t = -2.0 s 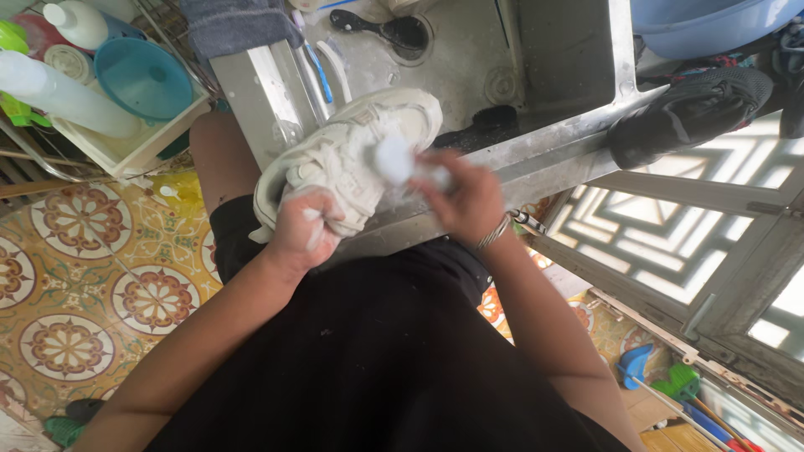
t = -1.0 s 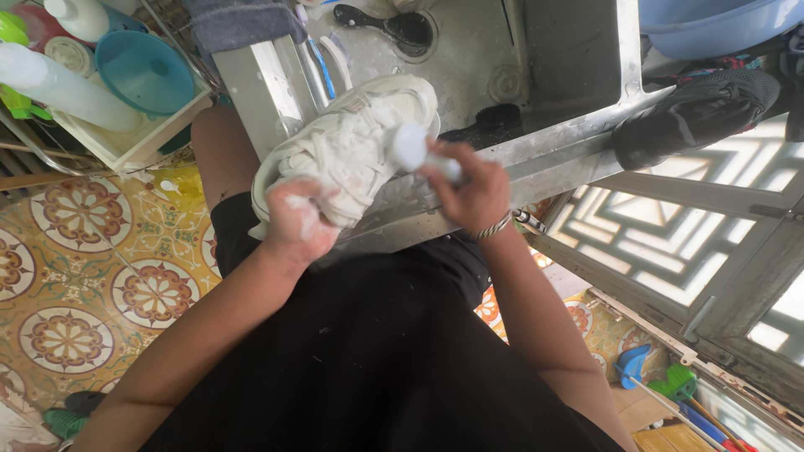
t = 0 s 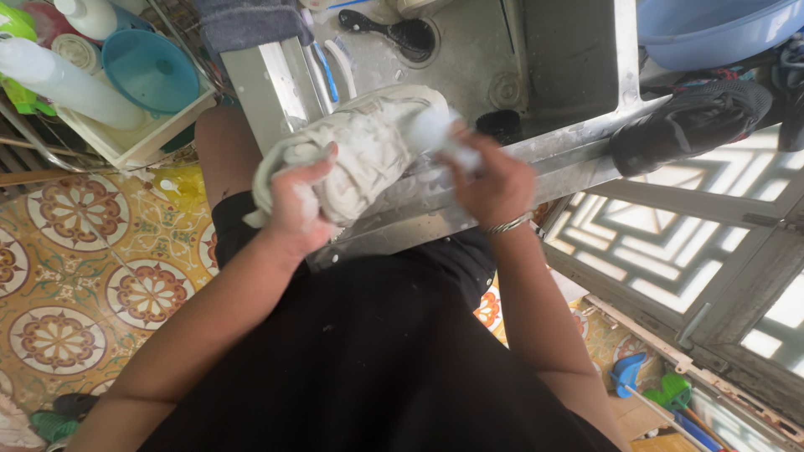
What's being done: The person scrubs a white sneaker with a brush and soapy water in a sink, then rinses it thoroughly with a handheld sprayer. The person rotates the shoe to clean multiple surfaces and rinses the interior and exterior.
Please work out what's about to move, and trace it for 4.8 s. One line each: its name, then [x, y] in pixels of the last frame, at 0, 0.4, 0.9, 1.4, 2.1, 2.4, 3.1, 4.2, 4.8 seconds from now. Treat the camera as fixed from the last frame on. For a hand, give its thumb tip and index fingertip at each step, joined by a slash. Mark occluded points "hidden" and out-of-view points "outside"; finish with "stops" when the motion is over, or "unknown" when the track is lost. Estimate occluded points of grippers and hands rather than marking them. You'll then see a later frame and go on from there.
white sneaker: [352, 153] [309, 122] [266, 183] [278, 152] [361, 223] [366, 216] [416, 143] [399, 134] [397, 139]
light blue scrub brush: [438, 137] [424, 130] [442, 106] [478, 139] [445, 170] [454, 169] [488, 186] [444, 208] [456, 198]
left hand: [327, 157]/[352, 133] [303, 173]/[289, 157] [330, 233]/[319, 201] [310, 206]/[336, 176] [402, 225]/[415, 170] [403, 210]/[405, 170] [407, 244]/[426, 179] [440, 216]/[434, 173] [419, 225]/[431, 198]
right hand: [439, 167]/[455, 145] [438, 143]/[435, 122] [451, 133]/[456, 99] [466, 175]/[489, 137] [443, 185]/[457, 164] [454, 187]/[466, 166] [487, 210]/[493, 192] [467, 193]/[479, 190] [468, 186]/[472, 191]

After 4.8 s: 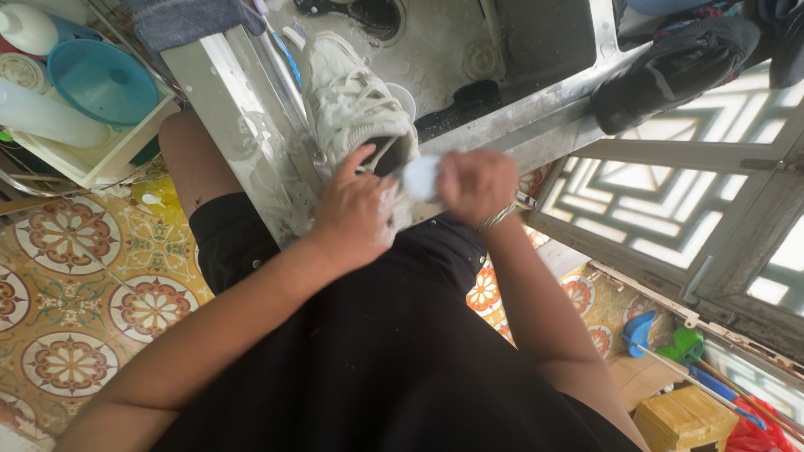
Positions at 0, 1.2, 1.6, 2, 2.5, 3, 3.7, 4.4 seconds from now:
white sneaker: [356, 123] [347, 121] [344, 117] [343, 128] [342, 143] [327, 103] [296, 68] [384, 77]
light blue scrub brush: [427, 178] [428, 143] [443, 104] [414, 119] [418, 120] [472, 136] [427, 145] [391, 152]
left hand: [392, 212]/[400, 181] [377, 208]/[386, 162] [372, 214]/[383, 168] [355, 176]/[346, 139] [343, 135]/[331, 111] [269, 128]/[317, 104] [250, 76]/[294, 54] [373, 83]/[382, 66]
right hand: [438, 164]/[444, 168] [436, 135]/[448, 152] [442, 116]/[441, 127] [387, 176]/[403, 158] [394, 169]/[394, 140] [412, 174]/[411, 156] [403, 103]/[402, 80] [418, 160]/[423, 148]

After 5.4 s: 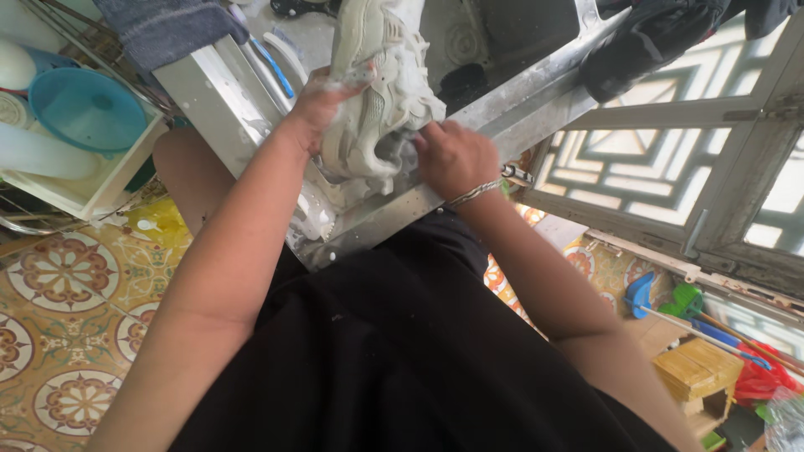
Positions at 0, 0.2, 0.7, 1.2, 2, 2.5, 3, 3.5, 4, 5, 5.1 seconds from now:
white sneaker: [381, 82] [383, 87] [383, 98] [384, 101] [389, 90] [381, 89] [387, 99] [388, 102] [393, 104] [361, 94] [355, 88]
light blue scrub brush: [404, 146] [399, 166] [396, 180] [406, 183] [389, 184] [391, 156] [389, 174] [399, 194] [398, 184] [410, 165] [463, 157]
left hand: [370, 80]/[380, 72] [372, 81]/[382, 69] [375, 100]/[367, 60] [378, 108]/[377, 72] [379, 103]/[381, 79] [373, 83]/[379, 67] [381, 105]/[380, 77] [387, 109]/[380, 79] [389, 107]/[385, 87] [347, 87]/[346, 70] [322, 73]/[326, 61]
right hand: [417, 145]/[425, 135] [404, 175]/[401, 156] [408, 195]/[405, 180] [412, 201]/[406, 176] [387, 165]/[379, 174] [403, 155]/[399, 144] [387, 177]/[389, 174] [404, 203]/[398, 183] [402, 199]/[395, 179] [435, 197]/[427, 164] [470, 189]/[472, 156]

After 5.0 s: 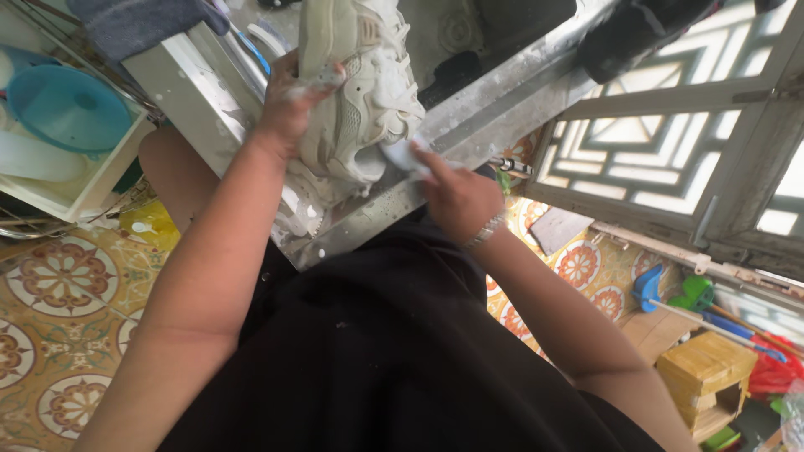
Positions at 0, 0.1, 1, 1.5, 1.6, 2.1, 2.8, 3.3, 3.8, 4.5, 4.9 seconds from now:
white sneaker: [357, 85] [351, 79] [330, 52] [330, 48] [331, 50] [356, 81] [312, 113] [290, 164] [372, 154] [398, 116] [430, 117]
light blue scrub brush: [408, 158] [463, 149] [488, 167] [485, 182] [485, 181] [448, 108] [396, 84] [395, 65] [425, 92] [488, 109] [477, 120]
left hand: [342, 78]/[341, 61] [316, 64]/[321, 52] [242, 30]/[309, 1] [264, 29]/[326, 15] [265, 31]/[325, 16] [309, 56]/[363, 68] [262, 123]/[297, 109] [221, 155]/[260, 138] [346, 135]/[356, 167] [426, 146]/[380, 61] [445, 138]/[426, 65]
right hand: [434, 191]/[426, 158] [471, 182]/[472, 148] [478, 192]/[493, 165] [475, 209]/[492, 184] [475, 212]/[494, 187] [449, 150]/[464, 110] [406, 98]/[396, 80] [418, 92]/[417, 60] [397, 155]/[393, 129] [491, 139]/[498, 107] [444, 159]/[448, 153]

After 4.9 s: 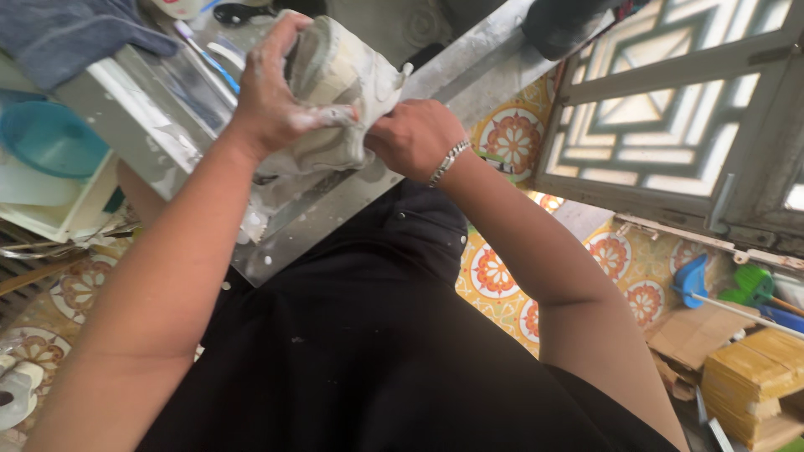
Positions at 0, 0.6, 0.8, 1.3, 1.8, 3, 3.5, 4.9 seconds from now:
white sneaker: [337, 98] [332, 100] [336, 113] [337, 116] [337, 120] [331, 122] [332, 128] [251, 199]
light blue scrub brush: [398, 95] [386, 113] [370, 160] [397, 134] [417, 112] [366, 174] [374, 185] [327, 114]
left hand: [357, 117]/[320, 46] [339, 128]/[313, 49] [356, 135]/[315, 52] [348, 150]/[312, 58] [344, 157]/[313, 65] [340, 164]/[301, 69] [344, 165]/[307, 71] [304, 322]/[210, 278]
right hand: [379, 141]/[382, 134] [389, 134]/[382, 111] [376, 162]/[370, 133] [406, 148]/[403, 108] [424, 157]/[416, 119] [371, 198]/[364, 169] [383, 204]/[372, 174] [295, 188]/[290, 146]

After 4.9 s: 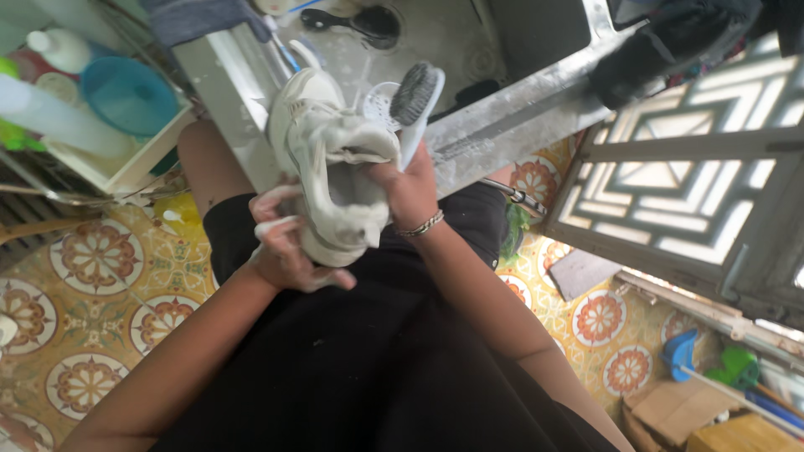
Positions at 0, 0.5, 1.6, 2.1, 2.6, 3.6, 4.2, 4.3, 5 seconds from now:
white sneaker: [337, 161] [329, 163] [333, 165] [328, 152] [335, 160] [357, 144] [374, 130] stops
light blue scrub brush: [416, 107] [416, 122] [405, 128] [355, 167] [384, 138] [449, 175] [414, 168] [455, 133] [486, 116]
left hand: [355, 280]/[295, 215] [344, 169]/[341, 137] [354, 163]/[342, 140] [357, 168]/[343, 147] [346, 167]/[342, 146] [399, 185]/[372, 150] [422, 187]/[401, 117] [422, 205]/[393, 137] [394, 145]/[376, 120]
right hand: [369, 164]/[375, 127] [387, 177]/[412, 143] [423, 119]/[418, 140] [409, 134]/[406, 132] [413, 119]/[417, 130] [472, 163]/[464, 172] [466, 146]/[469, 146] [475, 126]/[474, 150] [525, 107]/[506, 141]

